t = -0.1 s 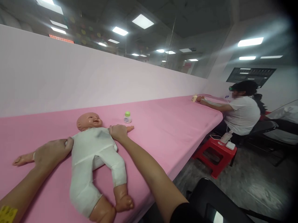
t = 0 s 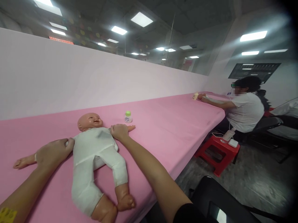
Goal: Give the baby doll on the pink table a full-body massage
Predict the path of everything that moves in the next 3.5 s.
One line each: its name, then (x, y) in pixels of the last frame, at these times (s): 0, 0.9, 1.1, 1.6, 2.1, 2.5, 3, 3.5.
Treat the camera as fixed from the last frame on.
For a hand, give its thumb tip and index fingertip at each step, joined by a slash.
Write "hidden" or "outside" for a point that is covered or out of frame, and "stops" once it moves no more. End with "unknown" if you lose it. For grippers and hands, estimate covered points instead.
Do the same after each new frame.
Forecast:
left hand: (74, 139)/(70, 146) (74, 139)/(74, 138) (75, 152)/(80, 150) (85, 206)/(100, 192) (90, 202)/(108, 184) (90, 206)/(103, 191) (88, 204)/(100, 195) (88, 204)/(100, 192)
right hand: (112, 126)/(114, 130) (123, 130)/(119, 129) (123, 131)/(119, 129) (120, 133)/(121, 129) (123, 130)/(125, 130) (122, 129)/(124, 130) (121, 132)/(122, 130) (123, 131)/(125, 134)

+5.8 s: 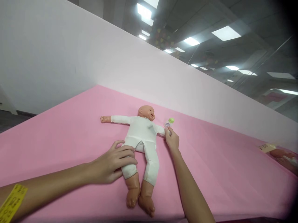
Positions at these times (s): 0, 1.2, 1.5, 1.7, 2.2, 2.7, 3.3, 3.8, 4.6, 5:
left hand: (125, 165)/(137, 165) (123, 154)/(129, 155) (125, 157)/(132, 156) (125, 156)/(135, 154) (126, 152)/(135, 141) (132, 137)/(141, 130) (133, 139)/(137, 130) (133, 146)/(143, 137) (134, 141)/(144, 136) (134, 143)/(143, 138)
right hand: (167, 129)/(165, 130) (164, 125)/(165, 123) (163, 127)/(167, 124) (159, 129)/(163, 123) (156, 131)/(157, 126) (156, 130)/(157, 125) (158, 128)/(164, 121) (158, 128)/(164, 120) (156, 129)/(157, 124) (155, 130)/(157, 124)

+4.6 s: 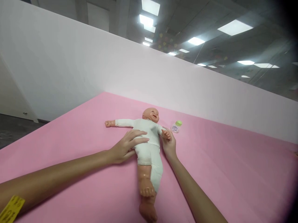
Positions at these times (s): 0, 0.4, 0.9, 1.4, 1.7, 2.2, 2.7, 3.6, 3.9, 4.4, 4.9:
left hand: (137, 147)/(148, 142) (137, 149)/(147, 144) (139, 149)/(150, 145) (138, 159)/(152, 150) (141, 160)/(153, 151) (140, 155)/(150, 149) (139, 148)/(146, 141) (138, 149)/(146, 141) (139, 149)/(146, 142) (137, 148)/(142, 140) (139, 150)/(144, 144)
right hand: (161, 133)/(163, 128) (161, 134)/(163, 128) (160, 134)/(161, 127) (161, 138)/(158, 131) (159, 137)/(159, 129) (160, 137)/(160, 130) (160, 136)/(158, 130) (161, 136)/(160, 130) (159, 137)/(157, 133) (162, 134)/(164, 125) (159, 140)/(156, 133)

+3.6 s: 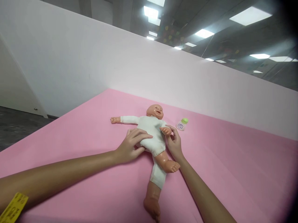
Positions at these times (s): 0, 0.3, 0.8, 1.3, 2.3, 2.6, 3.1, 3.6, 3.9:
right hand: (167, 133)/(166, 126) (165, 134)/(163, 130) (168, 131)/(170, 122) (164, 136)/(161, 129) (165, 136)/(161, 129) (165, 136)/(161, 129) (164, 136)/(161, 129) (164, 136)/(161, 129) (165, 133)/(164, 128)

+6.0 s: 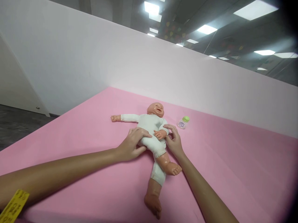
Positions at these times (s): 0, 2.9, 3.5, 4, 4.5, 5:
left hand: (144, 146)/(150, 138) (141, 139)/(141, 131) (140, 138)/(147, 132) (140, 139)/(149, 134) (143, 139)/(149, 134) (143, 136)/(150, 130)

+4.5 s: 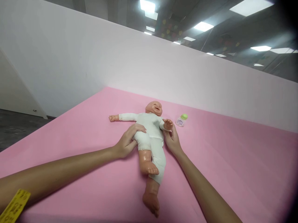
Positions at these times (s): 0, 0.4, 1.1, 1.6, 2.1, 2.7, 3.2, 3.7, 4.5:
left hand: (141, 138)/(147, 133) (141, 135)/(148, 129) (138, 137)/(147, 130) (139, 136)/(147, 128) (137, 138)/(146, 129) (139, 135)/(145, 127) stops
right hand: (165, 128)/(165, 121) (163, 131)/(161, 125) (163, 131)/(161, 125) (162, 131)/(160, 126) (163, 132)/(160, 126) (164, 134)/(163, 128) stops

